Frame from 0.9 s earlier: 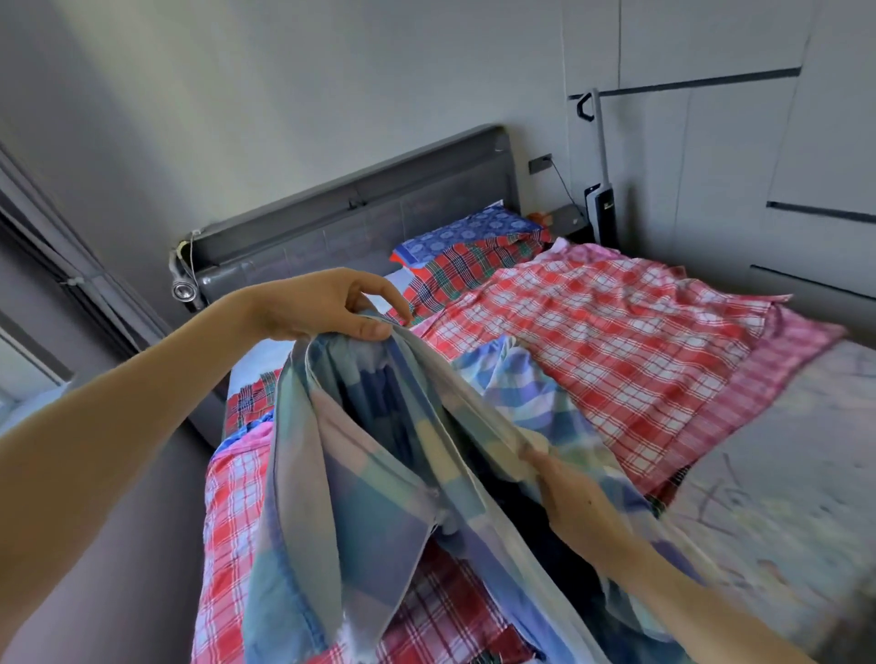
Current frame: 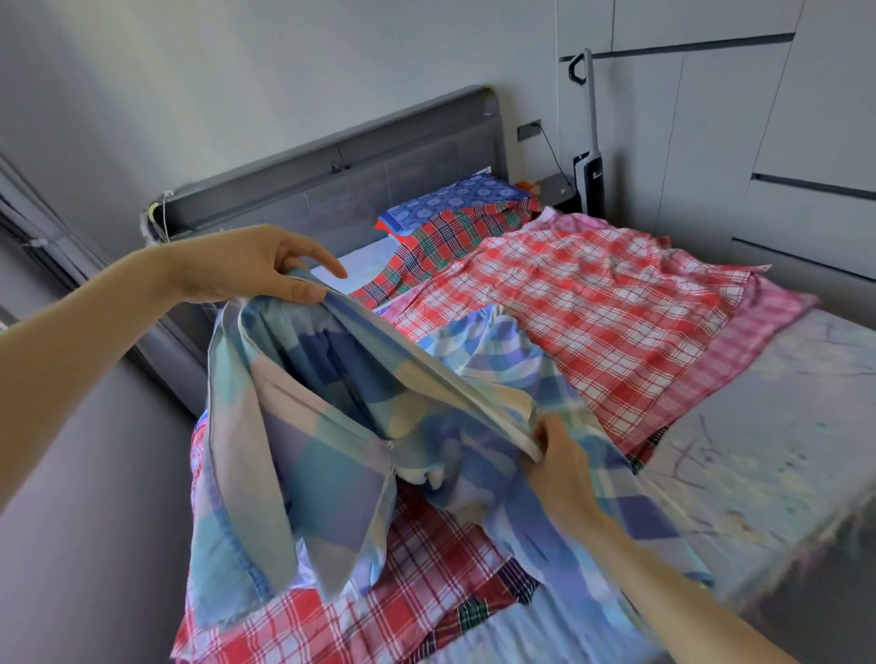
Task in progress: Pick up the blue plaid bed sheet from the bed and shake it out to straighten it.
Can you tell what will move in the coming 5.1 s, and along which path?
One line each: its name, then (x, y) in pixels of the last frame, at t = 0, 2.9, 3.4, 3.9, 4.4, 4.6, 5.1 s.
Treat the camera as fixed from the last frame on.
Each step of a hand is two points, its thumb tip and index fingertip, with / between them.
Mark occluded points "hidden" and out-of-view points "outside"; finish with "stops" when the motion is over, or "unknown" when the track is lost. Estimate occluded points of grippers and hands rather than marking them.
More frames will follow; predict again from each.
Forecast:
blue plaid bed sheet: (418, 438) (442, 471) (460, 476) (493, 534) (518, 467) (551, 450) (583, 469)
left hand: (342, 293)/(354, 281) outside unknown

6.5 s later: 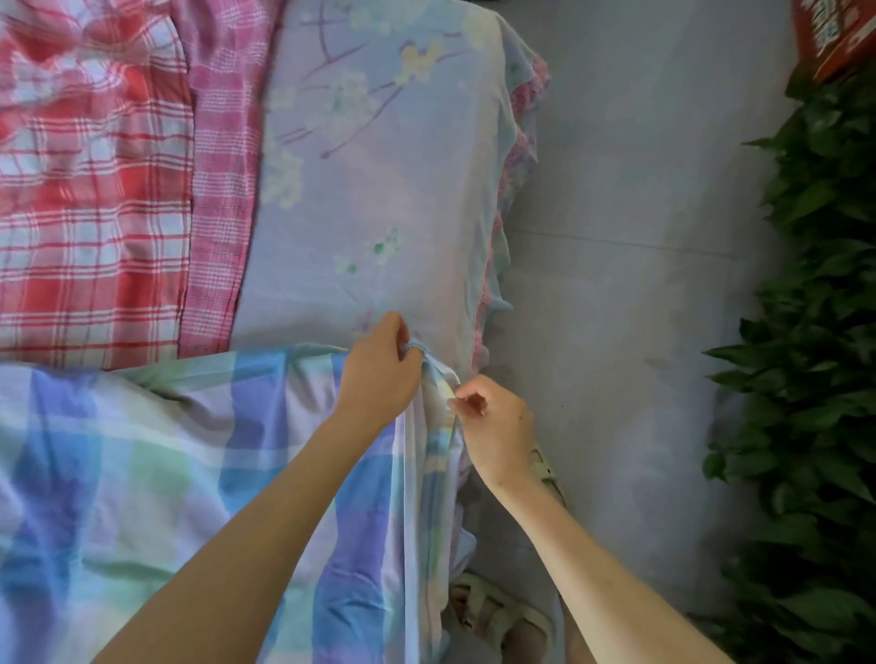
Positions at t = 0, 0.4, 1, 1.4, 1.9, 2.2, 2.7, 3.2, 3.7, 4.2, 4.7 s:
blue plaid bed sheet: (178, 493) (163, 478) (152, 483) (216, 518) (239, 549) (239, 549) (239, 549) outside outside outside outside
left hand: (405, 346)/(405, 344) (417, 341)/(410, 340) (434, 359)/(432, 351) (283, 358)/(306, 335) (53, 458)/(48, 429) outside outside outside outside outside outside
right hand: (453, 398)/(454, 403) (425, 363)/(428, 383) (473, 365)/(469, 348) (468, 354)/(464, 357) (332, 395)/(301, 377) (165, 552)/(102, 556) outside outside outside outside outside

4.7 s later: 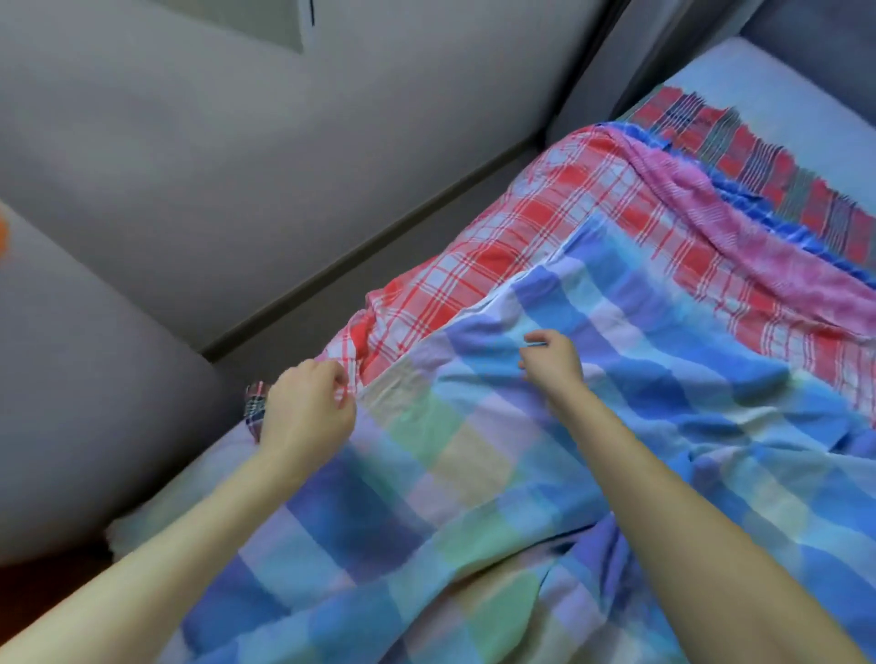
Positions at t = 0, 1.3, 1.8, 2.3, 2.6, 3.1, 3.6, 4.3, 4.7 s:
blue plaid bed sheet: (575, 507) (624, 377) (627, 393) (640, 399) (624, 412) (624, 412) (614, 562) (644, 571) (637, 569)
left hand: (338, 391)/(339, 388) (586, 165)/(583, 171) unknown
right hand: (525, 356)/(517, 342) (739, 327)/(739, 330) (751, 297)/(742, 298) (723, 327)/(717, 300) (722, 332)/(716, 306) (678, 501)/(696, 499) outside (763, 610)/(749, 613) (758, 662)/(757, 651)

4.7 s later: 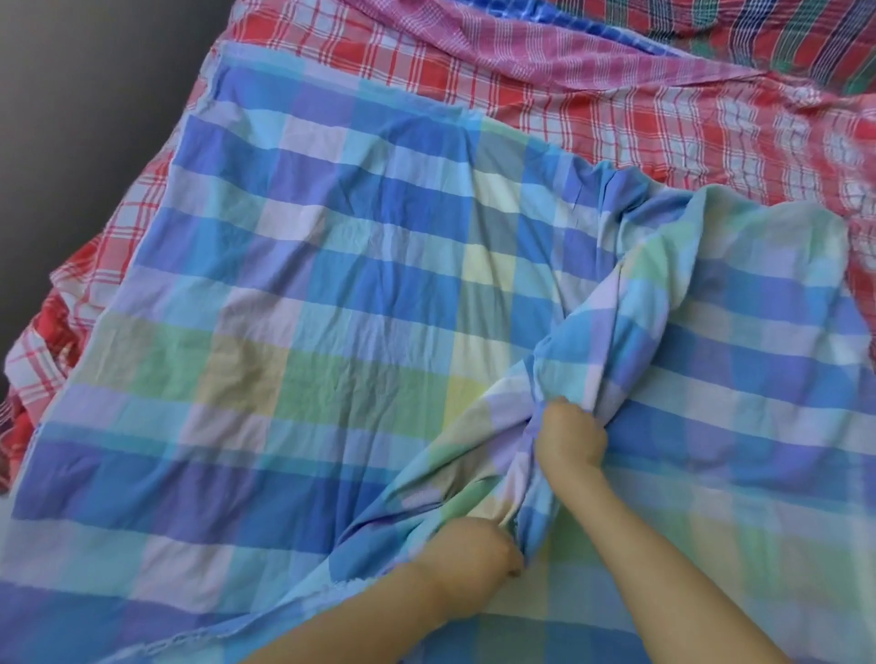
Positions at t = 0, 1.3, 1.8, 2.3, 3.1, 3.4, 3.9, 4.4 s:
blue plaid bed sheet: (465, 397) (501, 342) (545, 374) (557, 330) (549, 171) (551, 144) (468, 178) (346, 172)
left hand: (492, 597)/(494, 589) (584, 381)/(583, 392) (636, 204)/(632, 215) outside outside outside outside (116, 44)/(104, 38)
right hand: (557, 416)/(560, 407) (793, 428)/(730, 405) (634, 381)/(643, 348) outside unknown

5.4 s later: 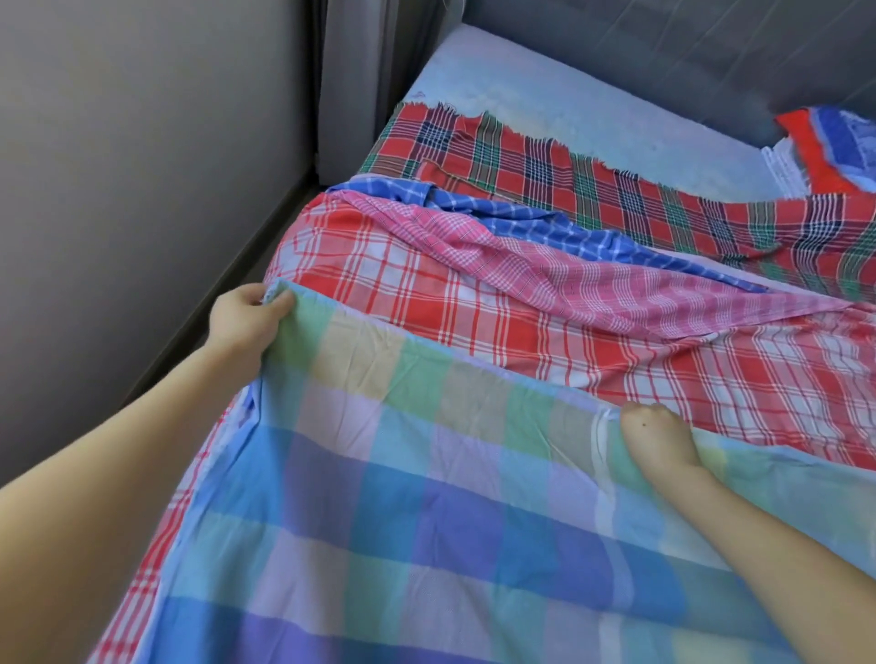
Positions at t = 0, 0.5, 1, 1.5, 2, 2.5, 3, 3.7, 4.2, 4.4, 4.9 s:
blue plaid bed sheet: (479, 534) (488, 535) (474, 553) outside outside outside (403, 631) (497, 572) stops
left hand: (293, 293)/(292, 301) (289, 298)/(290, 308) (308, 309)/(277, 303) (284, 587)/(239, 600) outside outside (171, 524)/(192, 537) (306, 414)/(297, 380) (247, 452)/(256, 424) outside outside
right hand: (668, 474)/(653, 448) (676, 438)/(668, 436) (553, 391)/(560, 358) (425, 450)/(446, 431) (350, 569)/(369, 539) (320, 549)/(311, 610) (320, 416)/(316, 407) (338, 287)/(349, 293) (434, 640)/(444, 575) (439, 643)/(465, 576) unknown

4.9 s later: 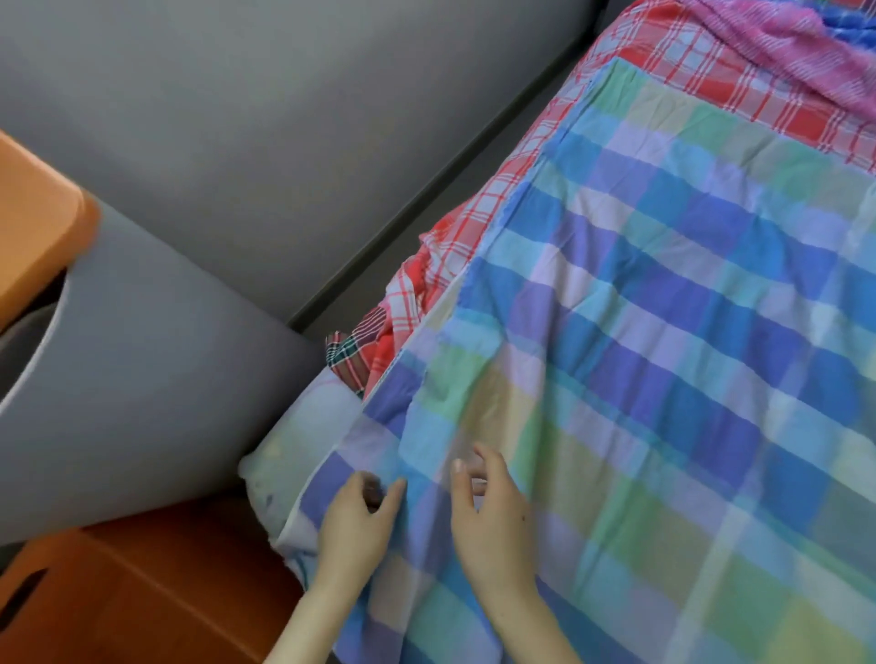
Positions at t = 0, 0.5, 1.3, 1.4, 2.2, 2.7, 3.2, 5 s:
blue plaid bed sheet: (643, 411) (688, 515) (584, 566) (556, 566) (506, 494) (445, 504) outside hidden
left hand: (398, 481)/(379, 486) (492, 650)/(499, 658) (341, 640)/(324, 640) (341, 650)/(321, 640) (245, 584)/(250, 581) (297, 588)/(287, 580) outside unknown
right hand: (456, 458)/(468, 440) (451, 570)/(515, 525) (442, 518)/(451, 451) (417, 547)/(372, 469) (310, 513)/(279, 500) (327, 584)/(307, 557) outside unknown

